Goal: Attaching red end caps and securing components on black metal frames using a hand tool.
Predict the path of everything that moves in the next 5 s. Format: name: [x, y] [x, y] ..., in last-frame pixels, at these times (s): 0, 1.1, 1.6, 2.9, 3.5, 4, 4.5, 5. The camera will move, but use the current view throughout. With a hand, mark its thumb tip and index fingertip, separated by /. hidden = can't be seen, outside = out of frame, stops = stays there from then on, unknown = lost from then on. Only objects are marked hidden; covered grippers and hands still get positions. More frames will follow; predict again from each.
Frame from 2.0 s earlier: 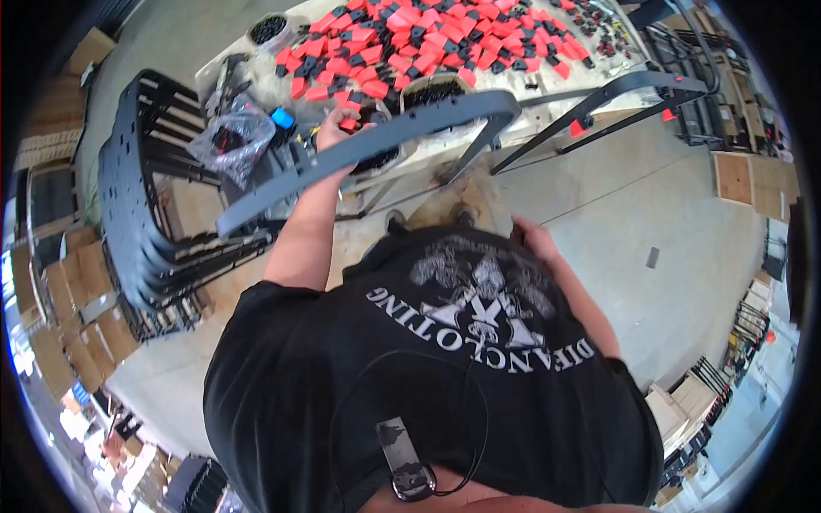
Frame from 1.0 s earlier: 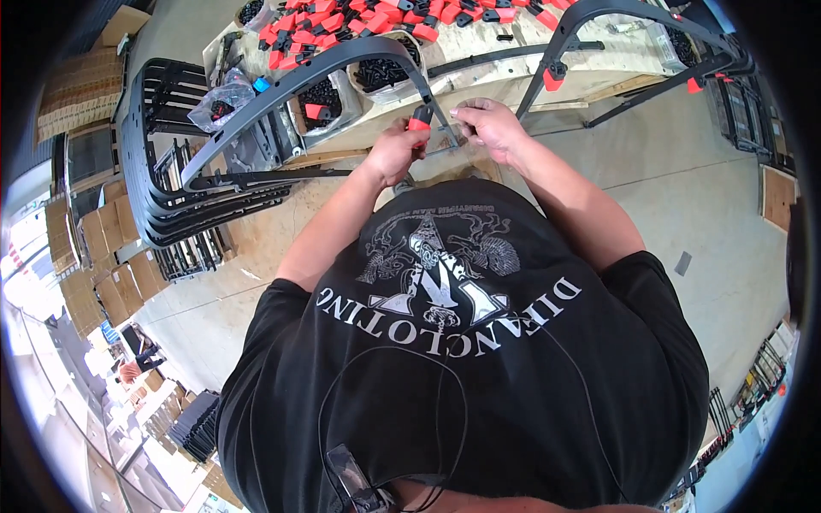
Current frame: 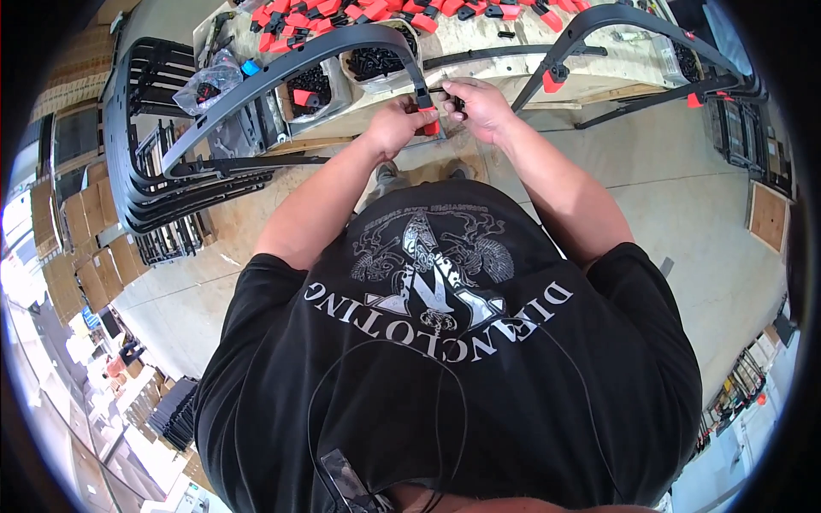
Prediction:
red and black end cap: [427, 118] [426, 110] [421, 92] [423, 99] stops
left hand: [436, 112]/[433, 110] [428, 105]/[430, 103] [427, 120]/[423, 99] [420, 113]/[415, 107] [411, 83]/[414, 98] [405, 88]/[412, 88] [407, 85]/[413, 91] [410, 85]/[413, 102]
right hand: [446, 85]/[439, 88] [431, 77]/[440, 100] [461, 67]/[421, 100] [433, 100]/[434, 108] [427, 92]/[438, 90] stops

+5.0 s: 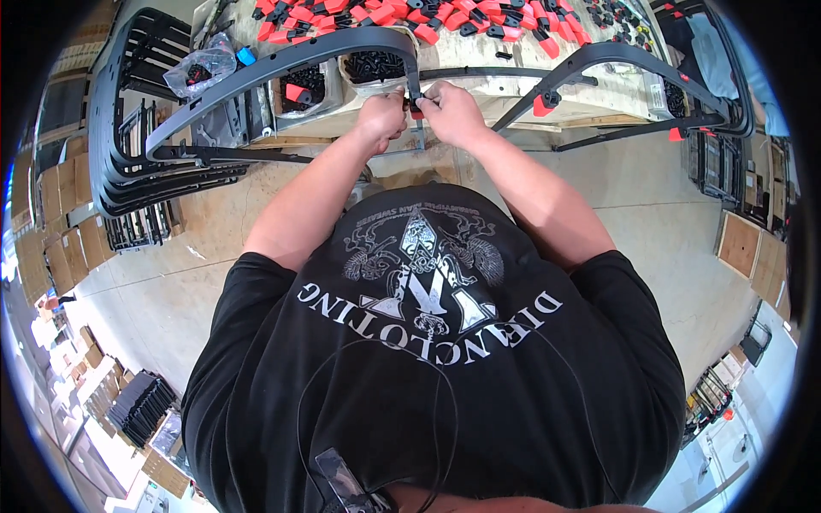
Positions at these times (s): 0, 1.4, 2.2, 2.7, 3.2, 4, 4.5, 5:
red and black end cap: [298, 94] [298, 94] [263, 164] [231, 187] [232, 194] [231, 162] [230, 167] [224, 163]
left hand: [404, 94]/[405, 111] [384, 93]/[383, 91] [267, 179]/[249, 159] [218, 213]/[212, 195] [207, 193]/[209, 199] [205, 160]/[209, 166] [213, 164]/[221, 161] [220, 175]/[222, 157]
right hand: [420, 104]/[431, 102] [422, 103]/[431, 100] [261, 141]/[255, 156] [233, 171]/[209, 187] [222, 185]/[227, 190] [223, 177]/[233, 160] stops

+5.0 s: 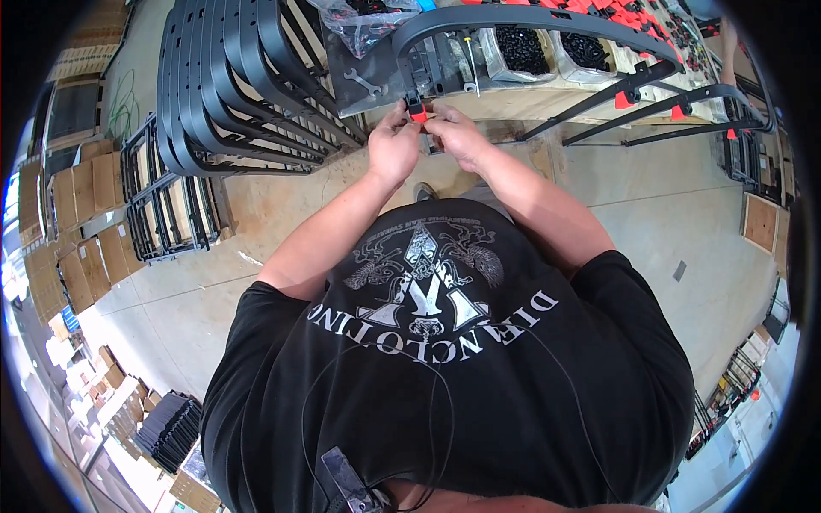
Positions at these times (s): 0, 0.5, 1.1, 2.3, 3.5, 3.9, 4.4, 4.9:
silver ratchet wrench: hidden hidden hidden hidden hidden hidden [475, 106] [480, 150]
yellow and black T-handle hex key: [467, 38] [467, 38] [467, 38] [467, 38] [467, 38] [467, 38] [479, 68] [390, 114]
left hand: [415, 124]/[404, 105] [436, 142]/[434, 125] [432, 127]/[426, 111] [407, 110]/[402, 111] [404, 109]/[398, 111] [411, 102]/[400, 108] [411, 113]/[403, 118] [385, 109]/[389, 108]
right hand: [423, 121]/[419, 114] [458, 84]/[433, 103] [439, 113]/[428, 119] [431, 78]/[426, 104] [428, 79]/[442, 88] [461, 77]/[468, 69] [471, 137]/[480, 141] [479, 168]/[487, 153]

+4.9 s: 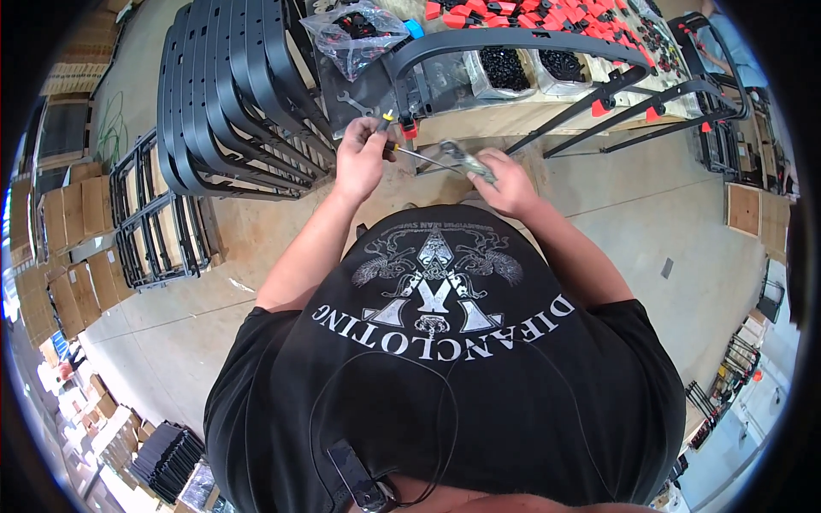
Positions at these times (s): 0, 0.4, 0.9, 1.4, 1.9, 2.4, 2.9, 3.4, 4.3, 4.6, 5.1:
silver ratchet wrench: [471, 163] [477, 161] [484, 169] [493, 173] [496, 184] [482, 164] [442, 134] [424, 142] [417, 124] [420, 122] [422, 140]
yellow and black T-handle hex key: [386, 132] [370, 131] [370, 129] [372, 133] [372, 130] stops
left hand: [381, 128]/[384, 127] [384, 126]/[366, 109] [387, 124]/[371, 112] [387, 130]/[371, 120] [384, 128]/[372, 121] [387, 119]/[370, 121] [383, 116]/[380, 117] [386, 117]/[380, 121] stops
right hand: [471, 180]/[477, 166] [469, 177]/[476, 174] [477, 184]/[490, 185] [487, 190]/[500, 191] [489, 200]/[499, 199] [474, 180]/[479, 178] [430, 138]/[437, 131] [415, 146]/[424, 142] [416, 146]/[422, 146] [419, 149]/[423, 149] [413, 153]/[419, 152]

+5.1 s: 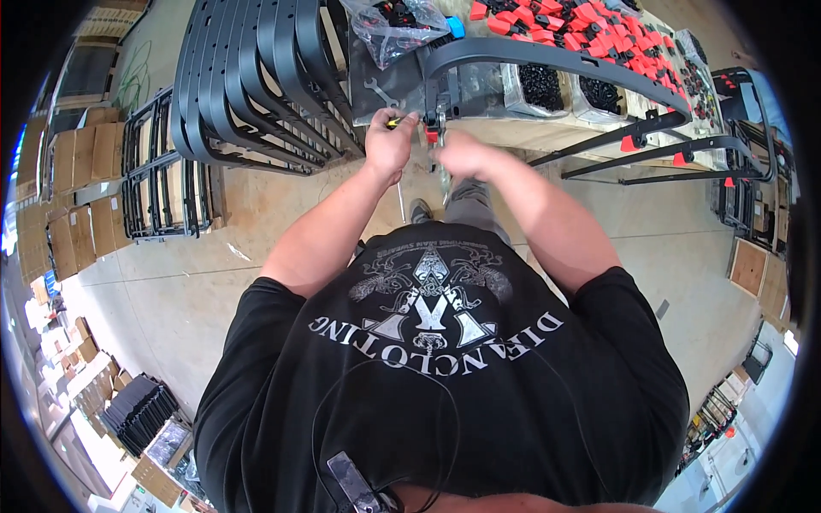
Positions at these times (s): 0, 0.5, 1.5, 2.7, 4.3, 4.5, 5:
silver ratchet wrench: [443, 144] [445, 148] [447, 162] [440, 132] [516, 153] [561, 160] [605, 155]
yellow and black T-handle hex key: [396, 122] [395, 119] [399, 122] [396, 124] [536, 136] [586, 144] [655, 155]
left hand: [416, 114]/[409, 120] [412, 117]/[405, 122] [414, 112]/[406, 116] [411, 116]/[403, 117] [529, 162]/[521, 150] [560, 148]/[551, 141] [623, 146]/[608, 127]
right hand: [432, 156]/[438, 155] [429, 133]/[430, 142] [434, 156]/[438, 159] [440, 157]/[455, 139] [522, 143]/[505, 140] [580, 147]/[561, 137] [661, 152]/[651, 152]

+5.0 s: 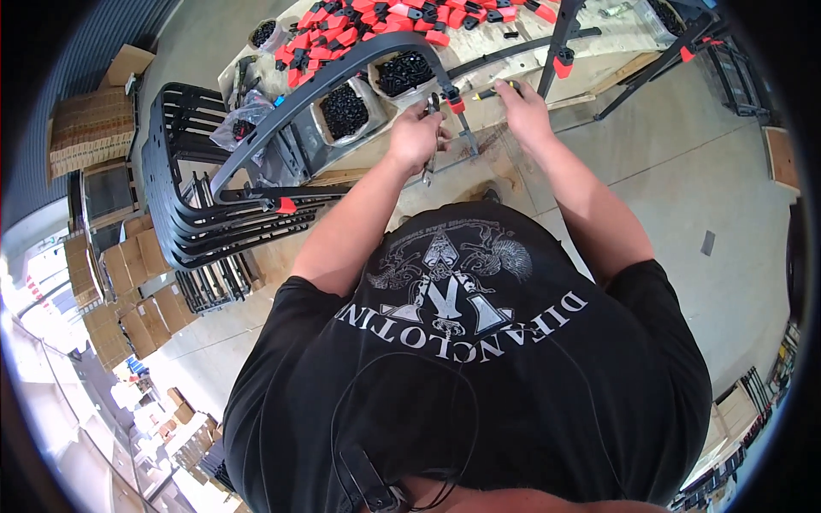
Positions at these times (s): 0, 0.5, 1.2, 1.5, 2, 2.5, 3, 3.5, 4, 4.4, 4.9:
silver ratchet wrench: [430, 135] [445, 130] [443, 121] [461, 138] [472, 140] [470, 131] [460, 131] [465, 125] [467, 142] [460, 126] [375, 145]
yellow and black T-handle hex key: [498, 91] [479, 83] [472, 86] [477, 83] [489, 78] [486, 80] [486, 82] [484, 83] [482, 83] stops
left hand: [438, 115]/[428, 102] [454, 110]/[458, 106] [453, 131]/[440, 124] [471, 132]/[465, 127] [469, 131]/[468, 132] [467, 112]/[479, 120] [467, 138]/[455, 140] [467, 106]/[475, 117] [472, 127]/[463, 140] [475, 128]/[448, 128] [387, 153]/[384, 149]
right hand: [497, 84]/[497, 90] [485, 73]/[480, 81] [472, 75]/[476, 95] [474, 72]/[482, 92] [478, 76]/[487, 85] [472, 82]/[487, 88] [469, 83]/[486, 90] [467, 84]/[486, 88] [466, 92]/[481, 96] [486, 133]/[503, 117] [465, 95]/[472, 78]

